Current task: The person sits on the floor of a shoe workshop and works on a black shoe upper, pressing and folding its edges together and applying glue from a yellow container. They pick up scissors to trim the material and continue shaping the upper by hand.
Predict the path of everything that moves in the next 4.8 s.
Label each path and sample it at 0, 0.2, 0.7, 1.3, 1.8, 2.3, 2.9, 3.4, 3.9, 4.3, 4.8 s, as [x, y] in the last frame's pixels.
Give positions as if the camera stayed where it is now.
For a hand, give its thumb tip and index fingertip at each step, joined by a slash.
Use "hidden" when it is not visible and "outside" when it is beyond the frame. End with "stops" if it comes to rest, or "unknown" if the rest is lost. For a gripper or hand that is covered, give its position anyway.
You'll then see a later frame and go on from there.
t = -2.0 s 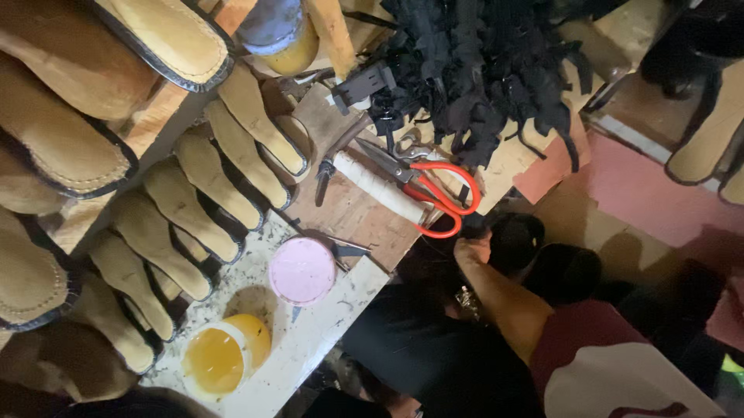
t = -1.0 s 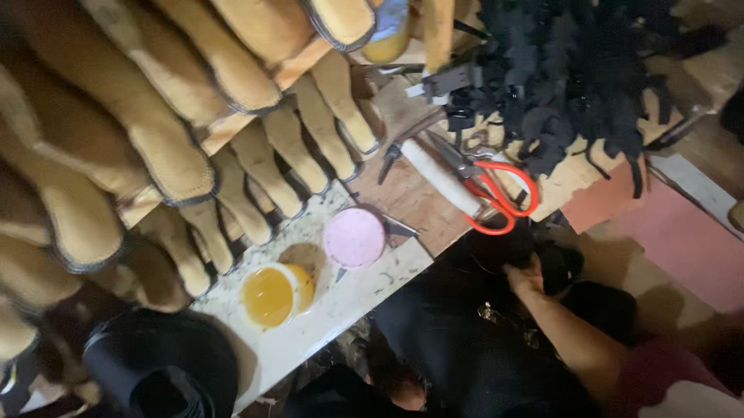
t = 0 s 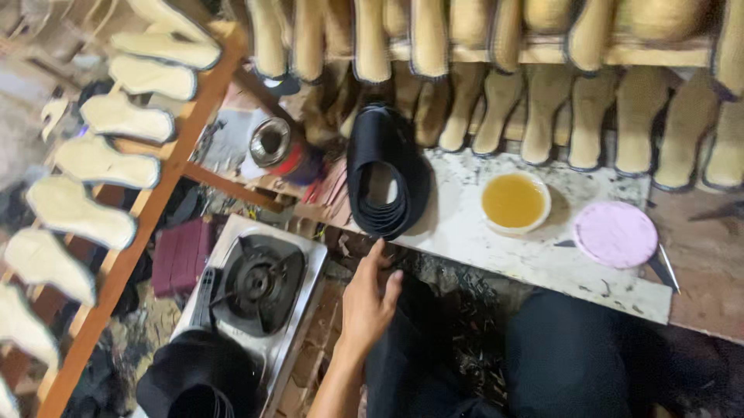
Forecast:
black shoe upper: hidden hidden [335, 251] [387, 390] [388, 388] [404, 388] [403, 386] [392, 333] [403, 336] [423, 344] [402, 351]
left hand: [400, 274]/[382, 241] [383, 267]/[367, 233] [363, 268]/[362, 263] [423, 345]/[420, 340] [456, 372]/[427, 372] [449, 373]/[442, 354] [423, 361]/[421, 335] [421, 344]/[431, 312] [432, 351]/[445, 320] [434, 356]/[444, 323] [408, 336]/[413, 302]
right hand: [656, 358]/[686, 361] [654, 340]/[687, 342] [592, 309]/[621, 287] [456, 346]/[458, 312] [467, 366]/[464, 335] [469, 367]/[465, 329] [480, 272]/[494, 228] [482, 340]/[467, 314] [488, 352]/[458, 338] [500, 369]/[456, 348] [488, 342]/[466, 326]

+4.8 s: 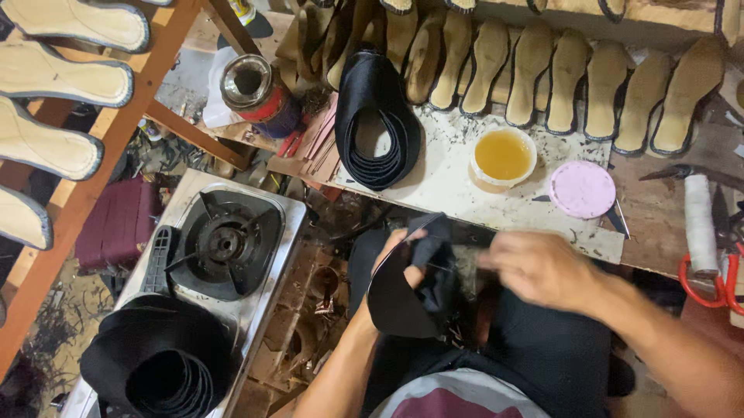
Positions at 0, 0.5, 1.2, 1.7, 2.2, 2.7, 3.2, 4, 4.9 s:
black shoe upper: [416, 282] [384, 285] [421, 306] [431, 301] [409, 293] [397, 286] [438, 310] [411, 316] [391, 299]
left hand: [422, 269]/[427, 237] [412, 265]/[409, 234] [440, 263]/[443, 235] [447, 259]/[446, 232] [425, 249]/[424, 219] [410, 238]/[405, 212] [438, 262]/[421, 233] [432, 272]/[436, 261] [424, 261]/[431, 252]
right hand: [499, 266]/[479, 255] [505, 199]/[516, 186] [480, 301]/[451, 280] [481, 299]/[454, 284] [466, 302]/[438, 270] [476, 289]/[451, 262] [444, 274]/[456, 224] [480, 244]/[484, 207] [504, 211]/[511, 201]

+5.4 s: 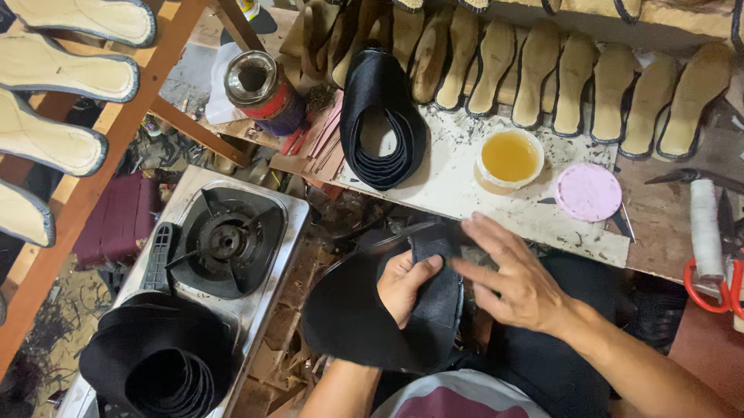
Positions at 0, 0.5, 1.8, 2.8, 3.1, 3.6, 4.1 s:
black shoe upper: [386, 302] [406, 312] [419, 299] [419, 301] [415, 303] [420, 303] [414, 295]
left hand: [437, 260]/[451, 254] [432, 262]/[449, 259] [417, 245]/[425, 240] [401, 240]/[405, 229] [397, 231]/[401, 237] [424, 234]/[440, 221] [414, 225]/[426, 221]
right hand: [477, 282]/[454, 257] [489, 278]/[463, 259] [511, 207]/[515, 184] [508, 205]/[509, 175] [507, 202]/[516, 188] [480, 274]/[456, 262] [474, 283]/[459, 259]

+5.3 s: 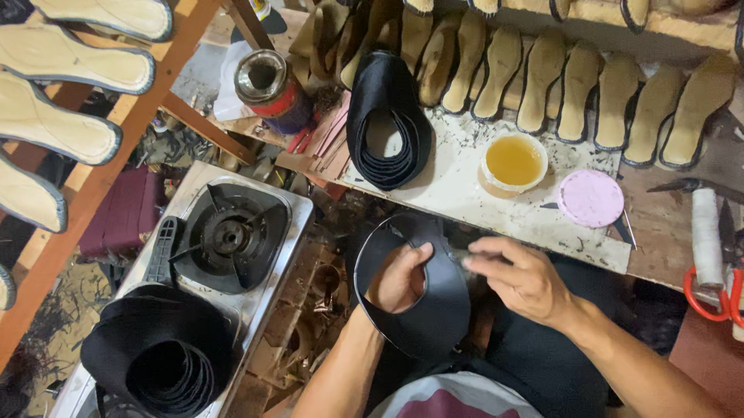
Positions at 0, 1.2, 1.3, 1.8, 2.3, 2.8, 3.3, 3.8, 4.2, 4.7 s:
black shoe upper: [414, 288] [403, 275] [413, 278] [402, 273] [399, 276] [393, 277] [394, 272] [399, 302] [395, 296] [416, 311]
left hand: [424, 244]/[431, 266] [428, 268]/[431, 279] [438, 270]/[438, 284] [427, 256]/[442, 252] [419, 256]/[435, 250] [423, 273]/[440, 266] [422, 262]/[437, 264] [409, 255]/[419, 247] [409, 264]/[423, 274] [435, 273]/[453, 278]
right hand: [484, 274]/[463, 262] [501, 255]/[495, 246] [491, 277]/[474, 261] [489, 298]/[468, 294] [485, 297]/[474, 270] [489, 289]/[470, 282] [492, 279]/[472, 276] [508, 208]/[516, 173] [505, 215]/[512, 201] [491, 258]/[466, 244]

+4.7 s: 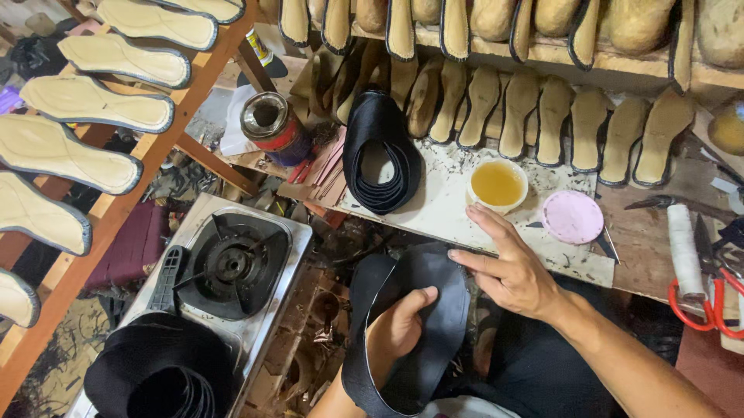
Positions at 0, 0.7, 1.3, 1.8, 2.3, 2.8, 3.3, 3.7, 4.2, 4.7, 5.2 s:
black shoe upper: [409, 327] [412, 308] [413, 300] [418, 297] [415, 302] [412, 293] [410, 298] [410, 292] [425, 293] [413, 299] [546, 325]
left hand: [426, 289]/[443, 294] [422, 271]/[439, 281] [428, 271]/[441, 264] [428, 266]/[436, 275] [429, 276]/[440, 293] [426, 263]/[436, 282] [439, 286]/[429, 302] [436, 283]/[432, 296] [444, 280]/[436, 292] [440, 271]/[433, 293] [478, 337]/[483, 327]
right hand: [478, 272]/[452, 258] [466, 292]/[462, 256] [480, 283]/[457, 268] [467, 294]/[457, 262] [492, 230]/[495, 214] [474, 311]/[454, 294] [474, 301]/[462, 279] [477, 318]/[457, 307] [485, 339]/[460, 326] [463, 370]/[497, 307] [600, 416]/[666, 379]

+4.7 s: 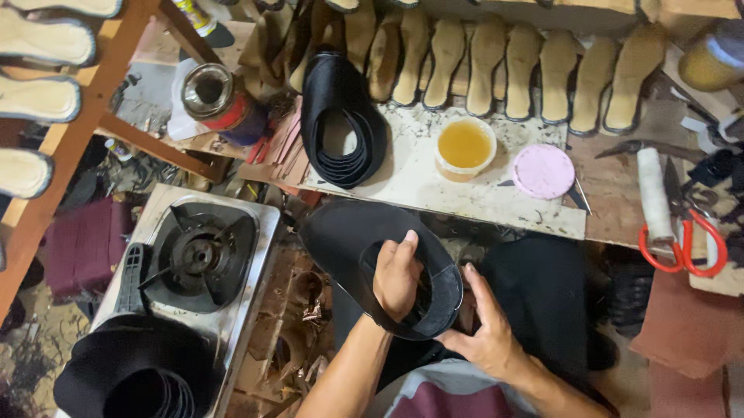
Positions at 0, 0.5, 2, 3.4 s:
black shoe upper: [386, 267] [518, 278] [613, 375] [607, 366]
left hand: [411, 236]/[406, 258] [454, 297]/[459, 286] [462, 324]/[459, 313] [471, 324]/[464, 312]
right hand: [440, 331]/[470, 266] [571, 359]/[633, 317] [567, 372]/[631, 391] [609, 377]/[632, 397]

